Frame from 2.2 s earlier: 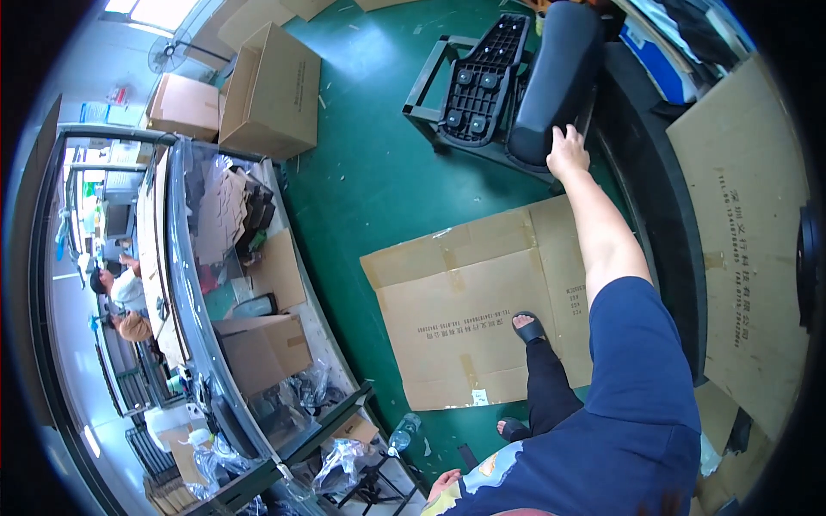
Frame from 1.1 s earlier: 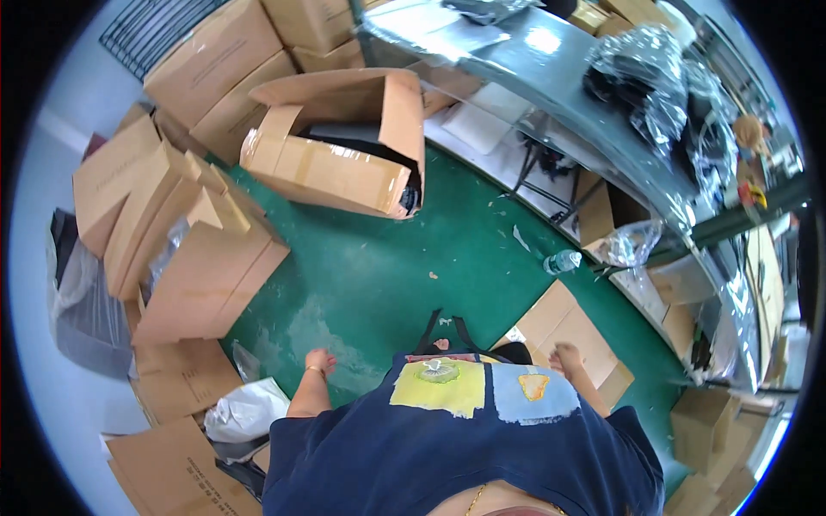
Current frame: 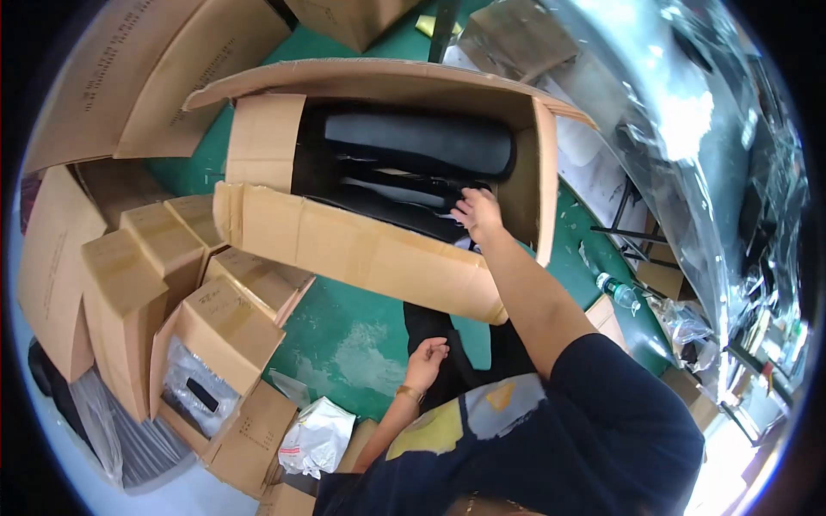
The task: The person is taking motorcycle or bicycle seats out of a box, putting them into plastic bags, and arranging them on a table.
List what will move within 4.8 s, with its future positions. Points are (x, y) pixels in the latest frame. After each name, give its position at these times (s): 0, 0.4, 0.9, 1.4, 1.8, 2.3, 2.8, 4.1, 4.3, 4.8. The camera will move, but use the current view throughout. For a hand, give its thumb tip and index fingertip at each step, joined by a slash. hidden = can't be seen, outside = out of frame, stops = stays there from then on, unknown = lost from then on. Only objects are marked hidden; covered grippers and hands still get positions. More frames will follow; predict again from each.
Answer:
long black seat with ribbed base: (416, 142) (411, 139) (412, 124) (486, 148) (605, 378) (622, 355) (641, 348) (713, 222) (698, 208) (685, 180)
left hand: (441, 348)/(443, 343) (358, 366)/(364, 367) (378, 295)/(385, 292) (398, 166)/(440, 150) (446, 249)/(502, 217) (605, 319)/(634, 278) (417, 377)/(522, 213) (627, 312)/(624, 261) (616, 302)/(617, 262) (602, 287)/(602, 265)
right hand: (465, 191)/(473, 188) (513, 157)/(511, 166) (495, 166)/(513, 161) (547, 221)/(582, 191) (674, 397)/(694, 407) (655, 376)/(656, 344) (669, 347)/(670, 330) (703, 244)/(701, 234) (700, 243)/(694, 229) (690, 244)/(687, 217)

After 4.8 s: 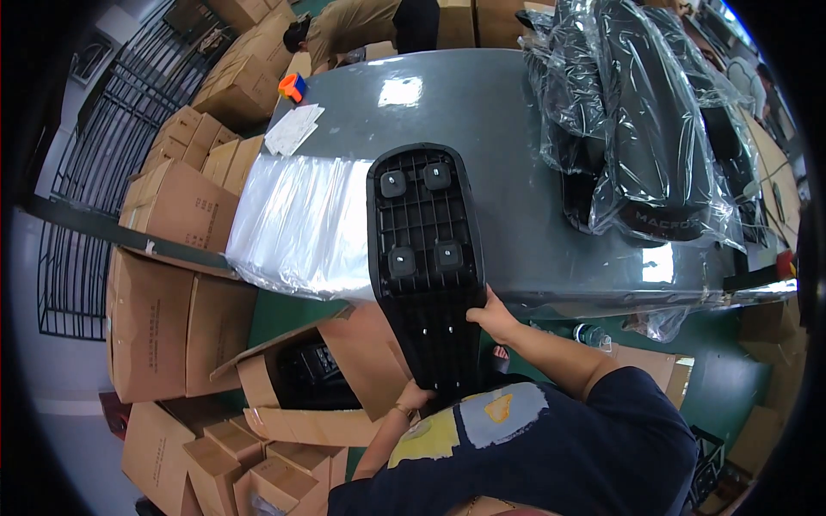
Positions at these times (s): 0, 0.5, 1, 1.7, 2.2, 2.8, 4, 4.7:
long black seat with ribbed base: (429, 268) (437, 273) (435, 304) (458, 300) (522, 290) (492, 261) (435, 241) (435, 241)
clear plastic bag: hidden hidden hidden hidden (346, 221) (356, 225) (300, 209) (286, 171)
left hand: (437, 393)/(437, 375) (420, 343)/(424, 323) (358, 270)/(384, 231) (396, 238)/(418, 233) (387, 230)/(382, 229) (375, 239)/(372, 245) (344, 228)/(325, 224) (250, 242)/(256, 235)
right hand: (468, 313)/(473, 281) (491, 331)/(485, 310) (505, 338)/(502, 313) (518, 339)/(515, 311) (594, 305)/(585, 282) (561, 288)/(557, 277) (372, 196)/(340, 158) (297, 113)/(300, 114)

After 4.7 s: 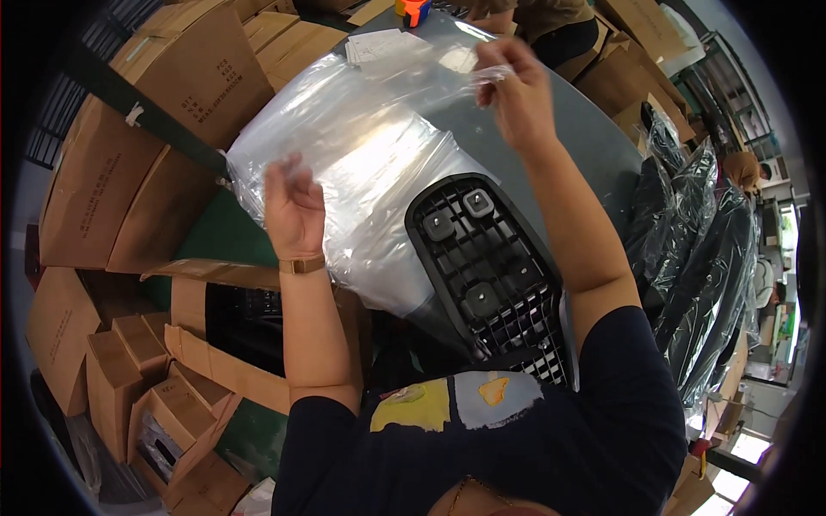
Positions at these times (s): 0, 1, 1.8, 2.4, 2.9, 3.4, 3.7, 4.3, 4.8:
long black seat with ribbed base: (494, 284) (494, 284) (544, 276) (596, 255) (603, 213) stops
long black seat with ribbed base: (258, 304) (258, 304) (258, 304) (258, 304) (258, 304) (258, 304) (272, 305) (206, 324) (213, 380)
clear plastic bag: (387, 110) (518, 144) (568, 172) (600, 220) (608, 187) stops
left hand: (281, 169)/(293, 164) (491, 194)/(493, 189) (559, 196)/(551, 197) (575, 308)/(587, 305) (329, 333)/(333, 329) (311, 334)/(308, 332) (321, 322)/(317, 330) (262, 328)/(267, 318) (296, 366)/(315, 344)
right hand: (473, 66)/(471, 67) (597, 146)/(594, 161) (509, 394)/(504, 392) (554, 327)/(547, 326) (463, 303)/(460, 296) (469, 305)/(473, 306) (501, 301)/(500, 307) (460, 307)/(455, 307) (356, 358)/(339, 309)

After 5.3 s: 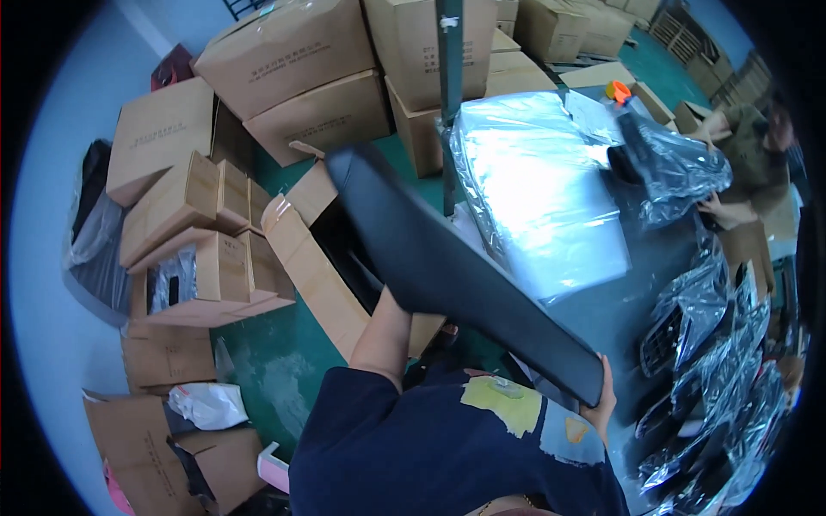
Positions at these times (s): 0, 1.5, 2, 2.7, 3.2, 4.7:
long black seat with ribbed base: (458, 277) (590, 368) (584, 369) (573, 348) (600, 318) (612, 258)
clear plastic bag: hidden (562, 232) (562, 238) (532, 199) (538, 185) (548, 186)
left hand: (387, 226)/(422, 221) (562, 258)/(559, 248) (570, 262)/(563, 259) (486, 146)/(492, 151) (522, 196)/(525, 198) (535, 221)/(524, 226)
right hand: (578, 391)/(600, 357) (588, 427)/(586, 423) (583, 427)/(581, 424) (602, 384)/(598, 383) (635, 318)/(649, 308) (596, 222)/(599, 237)

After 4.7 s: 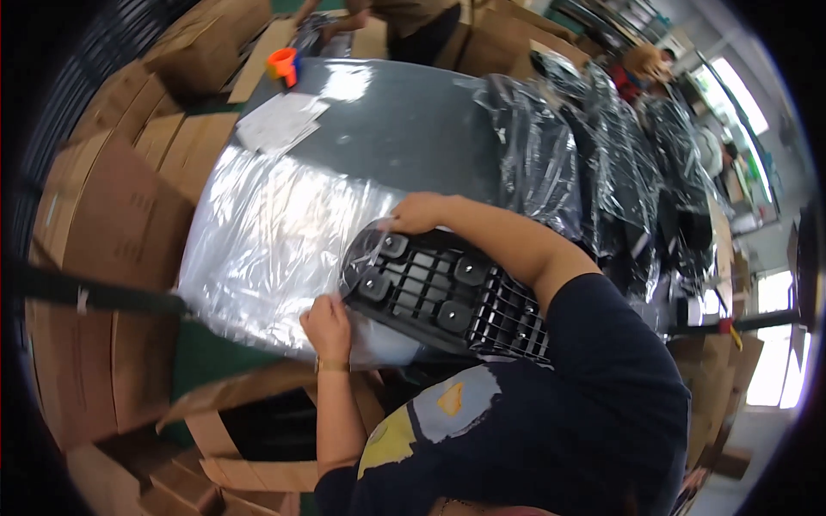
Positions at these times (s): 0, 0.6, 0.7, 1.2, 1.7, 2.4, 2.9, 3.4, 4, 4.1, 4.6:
long black seat with ribbed base: (458, 297) (458, 297) (458, 297) (436, 278) (428, 280) (447, 270) (311, 58) (523, 191) (532, 209) (537, 205) (526, 198)
clear plastic bag: (310, 252) (334, 156) (353, 158) (379, 193) (392, 212) (443, 271) (416, 106) (552, 180) (543, 198) (547, 195) (525, 189)
left hand: (337, 295)/(335, 308) (308, 199)/(312, 216) (325, 206)/(326, 213) (384, 246)/(376, 248) (440, 234)/(439, 221) (393, 326)/(425, 285) (334, 174)/(237, 90) (413, 52)/(434, 47) (529, 158)/(504, 166) (524, 154)/(514, 170) (505, 155)/(512, 178)
right hand: (381, 223)/(397, 221) (387, 129)/(392, 139) (412, 140)/(413, 148) (520, 358)/(522, 343) (509, 375)/(519, 339) (540, 333)/(525, 305) (612, 341)/(609, 262) (570, 344)/(576, 278) (592, 255)/(600, 227) (587, 220)/(597, 192) (559, 171)/(538, 174)

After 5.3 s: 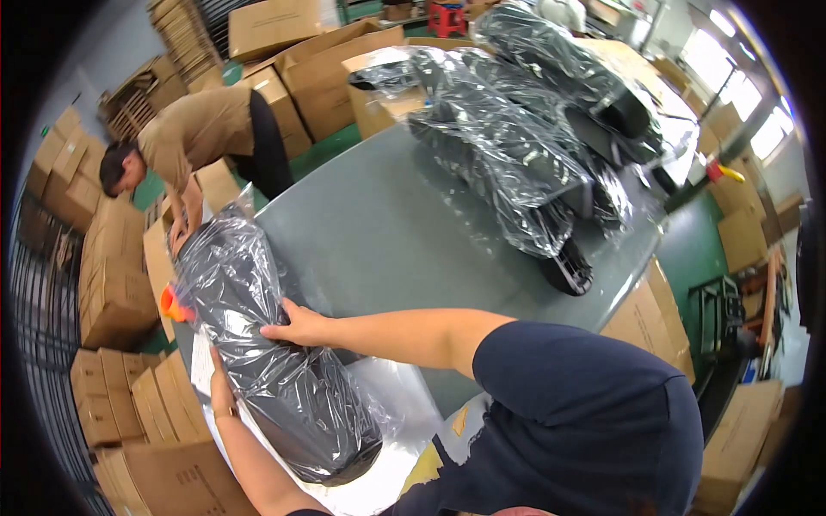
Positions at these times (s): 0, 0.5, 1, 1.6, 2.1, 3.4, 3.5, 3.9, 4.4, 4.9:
black seat in plastic bag: (510, 135) (510, 135) (480, 139) (332, 234) (333, 234) (485, 253) (479, 147) (437, 260) (388, 326) (395, 317)
black seat in plastic bag: (510, 206) (510, 206) (518, 232) (396, 334) (408, 344) (400, 351) (400, 351) (400, 351) hidden hidden
left hand: (209, 350)/(227, 348) (350, 233)/(321, 216) (484, 238)/(480, 229) (348, 333)/(339, 321) (366, 344)/(358, 330) (483, 362)/(452, 329) (418, 374)/(333, 337) (431, 413)/(439, 376) (394, 432)/(406, 401) (365, 427)/(360, 404)
right hand: (267, 335)/(283, 302) (550, 140)/(557, 125) (529, 191)/(523, 158) (382, 286)/(385, 223) (364, 254)/(373, 217) (525, 278)/(499, 255) (552, 217)/(540, 142) (433, 71)/(420, 71) (332, 233)/(333, 210) (517, 256)/(506, 241)

